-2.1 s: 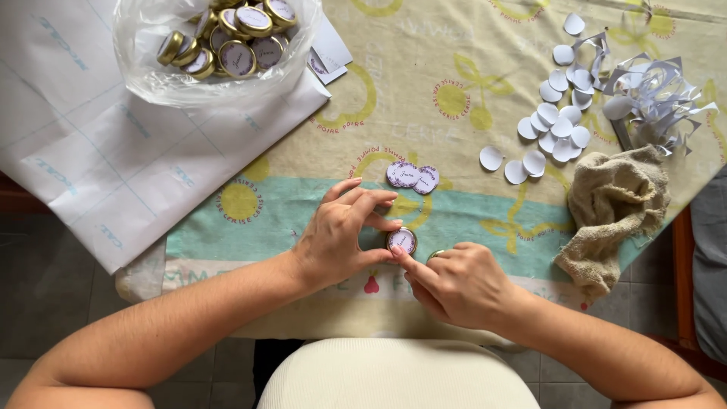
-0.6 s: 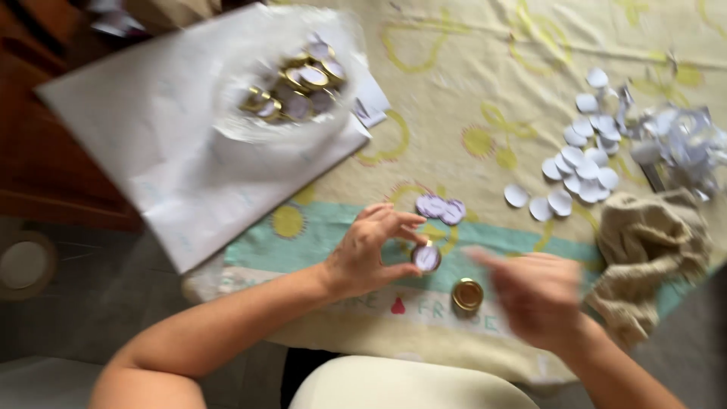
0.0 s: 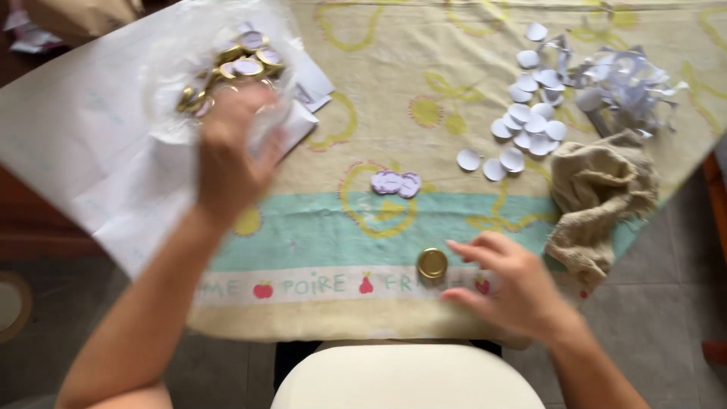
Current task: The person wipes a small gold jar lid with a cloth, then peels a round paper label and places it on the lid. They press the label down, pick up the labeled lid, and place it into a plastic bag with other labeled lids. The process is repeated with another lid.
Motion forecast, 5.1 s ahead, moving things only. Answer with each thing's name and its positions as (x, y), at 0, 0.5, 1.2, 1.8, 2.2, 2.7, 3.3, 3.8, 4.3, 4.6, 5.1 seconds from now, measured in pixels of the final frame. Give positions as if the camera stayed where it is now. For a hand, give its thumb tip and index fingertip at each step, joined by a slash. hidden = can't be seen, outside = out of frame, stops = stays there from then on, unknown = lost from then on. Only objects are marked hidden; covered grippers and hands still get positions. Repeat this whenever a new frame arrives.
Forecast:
gold jar lid: (432, 264) (487, 222) hidden hidden (466, 237) (409, 271) stops
beige cloth: (600, 204) (600, 204) (620, 187) (607, 187) (595, 200) stops
round purple-printed label: (392, 183) (392, 183) (392, 183) (392, 183) (392, 183) (392, 183) (393, 187) (397, 196) (404, 204) (401, 212) (410, 225)
left hand: (286, 134)/(284, 109) (492, 186)/(522, 211) (542, 159)/(586, 216) (529, 152)/(579, 217) (428, 173)/(493, 221) (357, 289)/(364, 265) (370, 179)/(376, 169) (394, 197)/(397, 191) (405, 224)/(401, 194) (398, 233)/(399, 200) (403, 247)/(408, 220)
right hand: (447, 292)/(451, 244) (525, 253)/(567, 209) (529, 268)/(560, 202) (527, 261)/(543, 214) (489, 272)/(517, 236) (411, 254)/(412, 230) (388, 201)/(393, 179) (404, 183)/(398, 205) (415, 191)/(408, 213) (411, 214)/(423, 203) (422, 231)/(419, 221)

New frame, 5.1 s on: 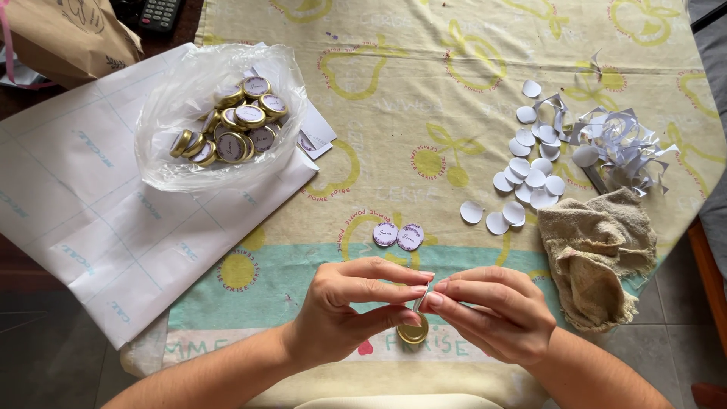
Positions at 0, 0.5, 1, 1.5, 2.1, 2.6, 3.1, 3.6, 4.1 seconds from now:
right hand: (435, 305)/(432, 296) (437, 309)/(430, 298) (436, 309)/(430, 299) (437, 312)/(430, 302) (436, 313)/(430, 303) (437, 315)/(431, 304) (444, 320)/(433, 307) stops

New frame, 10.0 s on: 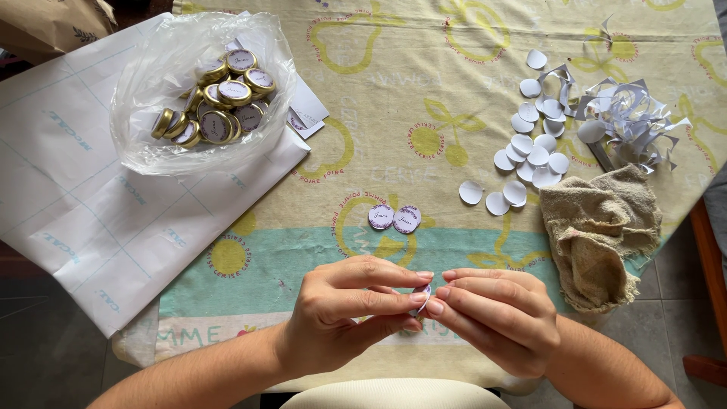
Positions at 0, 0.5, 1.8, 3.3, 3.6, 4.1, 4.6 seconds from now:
round purple-printed label: (423, 299) (422, 300) (423, 300) (422, 294) (417, 276) (408, 250) (415, 297)
white round backing paper: hidden hidden hidden (427, 295) (479, 244) (547, 179) hidden
left hand: (415, 322)/(423, 302) (414, 325)/(423, 304) (415, 327)/(423, 304) (418, 323)/(422, 294) (408, 298)/(427, 288) (396, 255)/(393, 255) (401, 299)/(403, 290)
right hand: (449, 321)/(432, 305) (448, 322)/(433, 306) (445, 321)/(431, 306) (432, 310)/(430, 295) (432, 294)/(435, 281) (537, 180)/(548, 163) (432, 300)/(436, 308)

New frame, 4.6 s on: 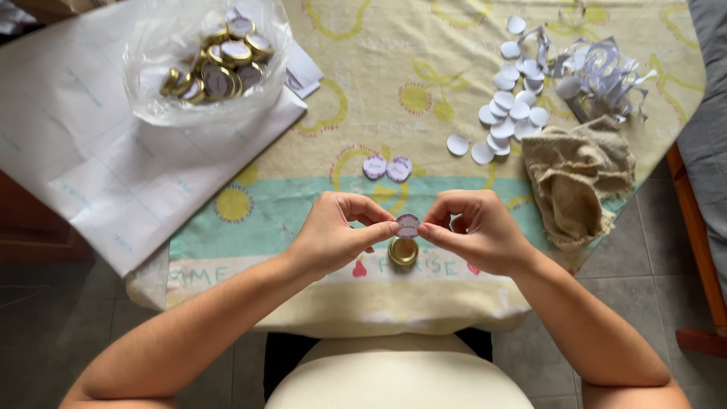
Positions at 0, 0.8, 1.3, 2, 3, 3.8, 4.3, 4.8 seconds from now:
gold jar lid: (403, 251) (405, 252) (404, 251) (405, 249) (403, 249) (404, 249) (411, 228) (405, 205)
round purple-printed label: (407, 226) (405, 249) (404, 248) (406, 248) (403, 246) (404, 247) (412, 227) (406, 207)
left hand: (394, 228)/(395, 222) (401, 260)/(396, 247) (400, 258)/(395, 248) (401, 257)/(393, 255) (398, 259)/(393, 229) (401, 260)/(394, 226) (403, 235)/(402, 196) (399, 207)/(395, 199)
right hand: (422, 229)/(427, 235) (417, 253)/(424, 258) (417, 253)/(423, 257) (429, 243)/(432, 246) (418, 255)/(400, 251) (428, 255)/(409, 251) (429, 227)/(415, 220) (418, 206)/(406, 202)

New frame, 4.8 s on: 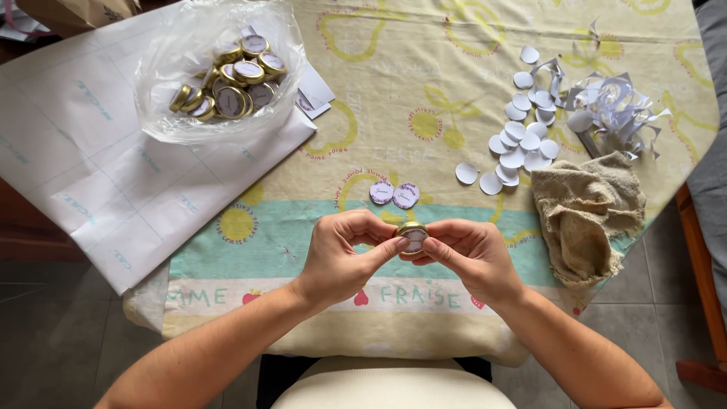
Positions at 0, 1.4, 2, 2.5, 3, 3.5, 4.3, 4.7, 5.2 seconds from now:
left hand: (406, 242)/(402, 233) (400, 249)/(399, 252) (405, 250)/(402, 257) (392, 231)/(387, 249) (414, 271)/(403, 216) (417, 275)/(412, 233) stops
right hand: (424, 240)/(413, 234) (418, 239)/(417, 251) (405, 247)/(414, 255) (410, 238)/(404, 236) (410, 234)/(400, 224) (407, 244)/(405, 229) stops

